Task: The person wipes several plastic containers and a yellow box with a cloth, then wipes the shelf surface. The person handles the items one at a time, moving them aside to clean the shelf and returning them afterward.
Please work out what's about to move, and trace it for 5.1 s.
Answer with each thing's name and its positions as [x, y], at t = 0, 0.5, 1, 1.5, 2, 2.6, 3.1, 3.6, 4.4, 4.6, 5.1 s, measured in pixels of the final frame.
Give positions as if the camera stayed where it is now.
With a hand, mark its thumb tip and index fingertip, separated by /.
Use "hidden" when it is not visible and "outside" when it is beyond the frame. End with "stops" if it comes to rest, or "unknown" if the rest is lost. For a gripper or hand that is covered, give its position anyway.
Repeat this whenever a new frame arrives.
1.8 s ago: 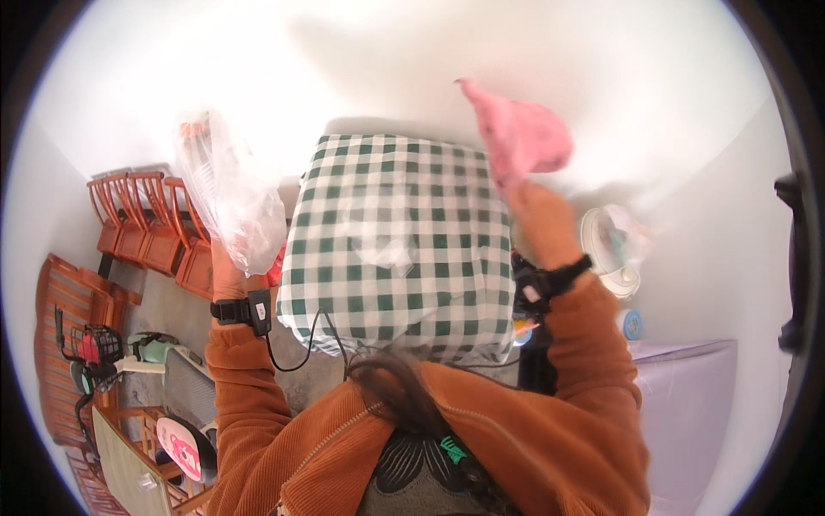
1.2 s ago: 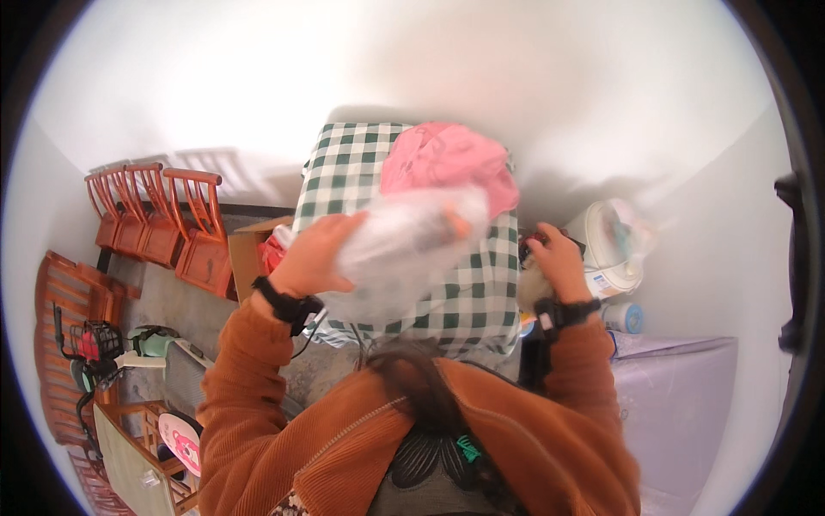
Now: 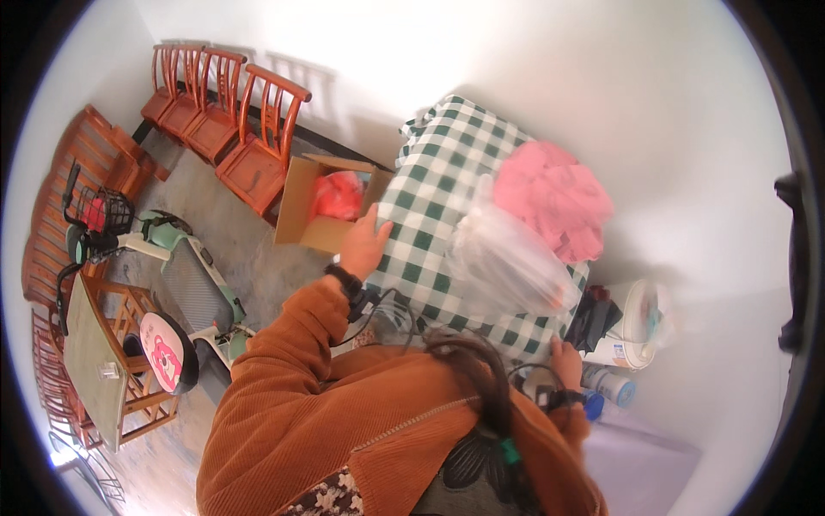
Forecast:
appliance with green checkered cover: [464, 232] [467, 234] [471, 247] [463, 246] [443, 238] [419, 362] stops
beige wiping cloth: hidden hidden hidden hidden hidden [439, 459] [430, 483] [496, 501] [503, 452] [497, 460] [460, 442]
left hand: [389, 225]/[379, 208] [387, 201]/[380, 206] [406, 158]/[395, 160] [395, 161]/[388, 153] [384, 151]/[380, 136] [591, 253]/[608, 226] [605, 403]/[614, 401] [485, 485]/[500, 489] [508, 456]/[507, 441] [503, 465]/[500, 451] [466, 448]/[465, 433]
right hand: [555, 341]/[558, 353] [551, 355]/[551, 365] [532, 360]/[541, 361] [521, 355]/[533, 345] [518, 360]/[535, 346] [452, 467]/[450, 464] [435, 481]/[433, 482] outside/[507, 515] [287, 442]/[285, 435] [289, 469]/[286, 464] [357, 474]/[351, 475]

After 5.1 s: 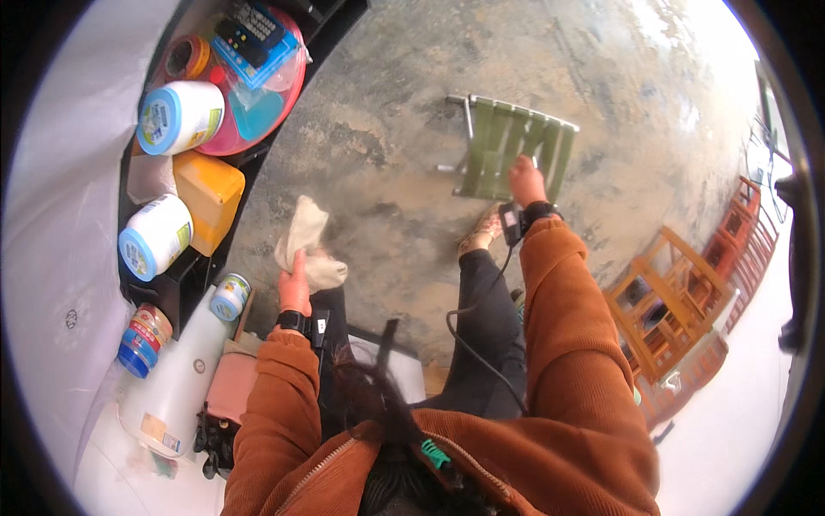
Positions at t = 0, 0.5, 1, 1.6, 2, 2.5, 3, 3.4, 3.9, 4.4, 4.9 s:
beige wiping cloth: [308, 245] [327, 230] [322, 220] [292, 208] [288, 201] [301, 172] [291, 187] [313, 179] [371, 172] [409, 122] [390, 153]
green folding stool: [513, 152] [515, 152] [480, 153] [387, 236] [401, 290] [360, 264] hidden hidden hidden hidden hidden
left hand: [298, 250]/[300, 255] [322, 240]/[322, 242] [319, 230]/[316, 231] [285, 219]/[286, 217] [278, 210]/[281, 209] [300, 191]/[290, 180] [291, 187]/[281, 183] [315, 185]/[305, 168] [323, 212]/[305, 198] [150, 243]/[139, 274] [152, 223]/[123, 253]
right hand: [509, 169]/[517, 157] [555, 126]/[589, 127] [502, 128]/[510, 119] [378, 263]/[379, 258] [368, 341]/[367, 333] [391, 211]/[385, 202] [431, 110]/[428, 105] [386, 163]/[381, 150] [401, 142]/[376, 124] [426, 87]/[440, 85] [394, 133]/[392, 118]

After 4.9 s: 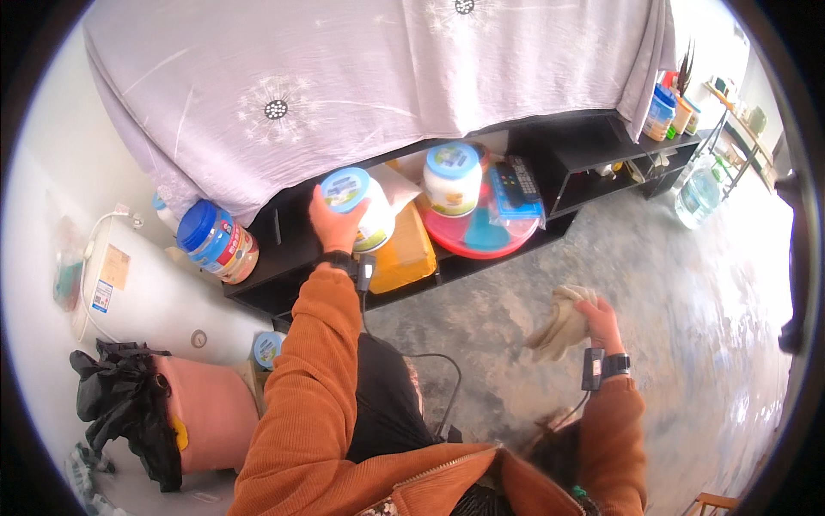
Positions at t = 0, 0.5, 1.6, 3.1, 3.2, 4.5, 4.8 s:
beige wiping cloth: [562, 322] [559, 321] [543, 312] [374, 191] [379, 192] [520, 315] [534, 271]
white jar with light blue lid: [357, 208] [356, 222] [356, 224] [382, 230] [382, 231] [538, 284] [510, 318]
left hand: [367, 203]/[317, 186] [365, 216]/[325, 203] [319, 242]/[345, 235] [340, 232]/[363, 243] [339, 231]/[361, 240] [497, 289]/[519, 285] [477, 289]/[507, 284]
right hand: [578, 302]/[577, 296] [572, 305]/[568, 298] [568, 293]/[558, 293] [372, 221]/[394, 185] [377, 223]/[401, 187] [534, 353]/[553, 316] [548, 297]/[566, 273]

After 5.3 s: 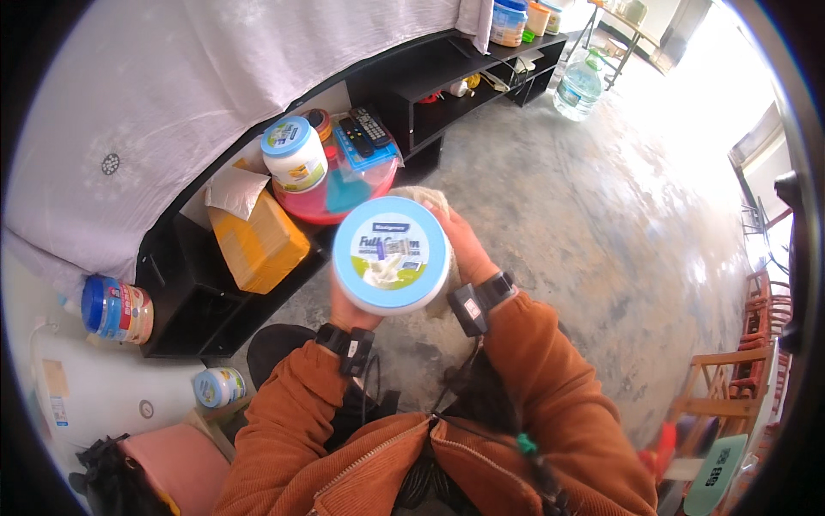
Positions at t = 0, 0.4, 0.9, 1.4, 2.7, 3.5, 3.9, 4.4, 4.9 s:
beige wiping cloth: [432, 213] [408, 314] [427, 321] [436, 257] [442, 228] [444, 298] [448, 298] [449, 291] [442, 251]
white jar with light blue lid: [391, 255] [376, 242] [405, 252] [383, 229] [379, 249] [406, 286] [416, 285] stops
left hand: [349, 248]/[377, 234] [323, 243]/[357, 223] [347, 249]/[360, 228] [349, 265]/[360, 237] [363, 246]/[364, 228] [417, 291]/[389, 266] [426, 311]/[397, 283] [427, 305]/[401, 281] [352, 228]/[350, 229]
right hand: [430, 201]/[416, 202] [422, 227]/[388, 233] [434, 222]/[408, 230] [440, 218]/[415, 215] [403, 244]/[419, 217] [427, 265]/[428, 266] [432, 288]/[437, 285] [436, 295]/[444, 284] [430, 244]/[441, 237]

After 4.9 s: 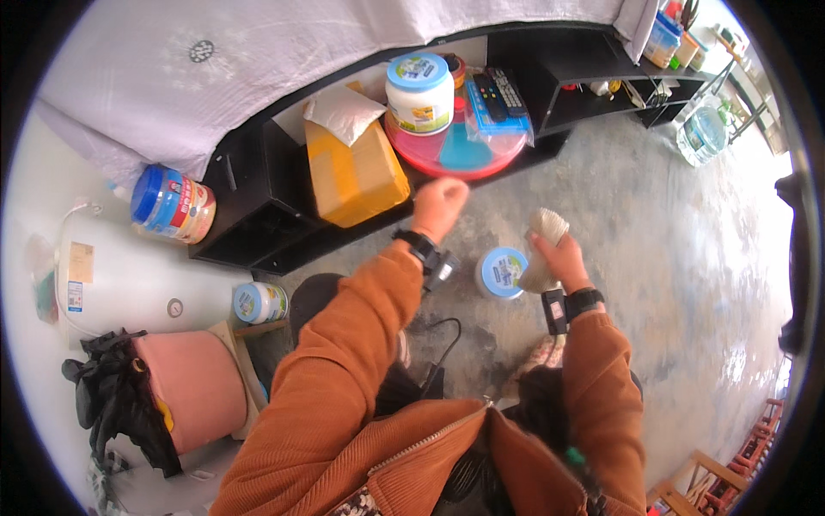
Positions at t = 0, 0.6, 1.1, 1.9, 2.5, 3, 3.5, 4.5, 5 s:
beige wiping cloth: [543, 248] [542, 247] [548, 238] [507, 287] [546, 217] [559, 238] [521, 304] [550, 204] [578, 187]
white mailer pouch: [344, 112] [342, 105] [330, 116] [557, 207] [510, 251] [513, 227] [536, 248] [498, 181] [545, 238]
left hand: [462, 191]/[459, 190] [379, 125]/[345, 99] [346, 134]/[338, 124] [486, 253]/[521, 238] [503, 243]/[496, 220] [488, 221]/[486, 201] [507, 261]/[523, 220] [486, 200]/[491, 186] [510, 225]/[520, 214]
right hand: [535, 237]/[546, 233] [546, 249]/[548, 237] [552, 245]/[550, 231] [543, 243]/[525, 211] [530, 253]/[537, 220] [554, 238]/[551, 220] [536, 249]/[526, 238] [522, 245]/[536, 217] [581, 213]/[597, 189]

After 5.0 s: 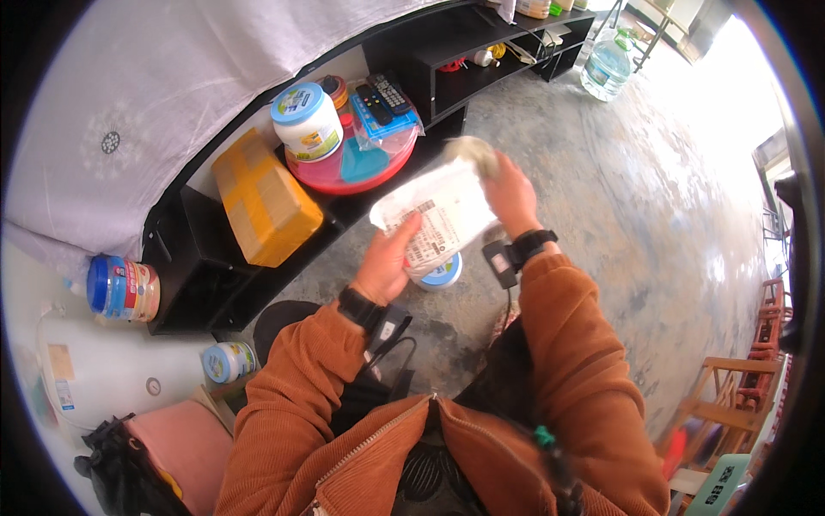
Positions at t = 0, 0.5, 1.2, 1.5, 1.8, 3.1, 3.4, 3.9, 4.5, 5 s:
beige wiping cloth: [472, 157] [429, 270] [422, 216] [505, 195] [515, 201] [475, 201] [468, 208] [467, 212] [422, 239] [378, 255]
white mailer pouch: [436, 214] [394, 200] [349, 211] [402, 198] [446, 243] [397, 260] stops
yellow taped cardboard box: [266, 199] [266, 199] [266, 199] [266, 199] [266, 199] [263, 198] [261, 211] [265, 212] [274, 218] [288, 234]
left hand: [408, 215]/[418, 202] [398, 206]/[403, 198] [364, 192]/[388, 186] [397, 220]/[388, 198] [431, 268]/[431, 233] [251, 237]/[264, 249] [265, 248]/[278, 255] [266, 268]/[289, 250] [285, 268]/[304, 255] [295, 287]/[326, 265]
right hand: [483, 181]/[493, 152] [430, 220]/[425, 202] [447, 257]/[434, 222] [507, 199]/[512, 181] [518, 190]/[526, 171] [474, 190]/[481, 174] [464, 196]/[472, 174] [464, 199]/[474, 172] [418, 213]/[418, 184] [348, 229]/[378, 214]

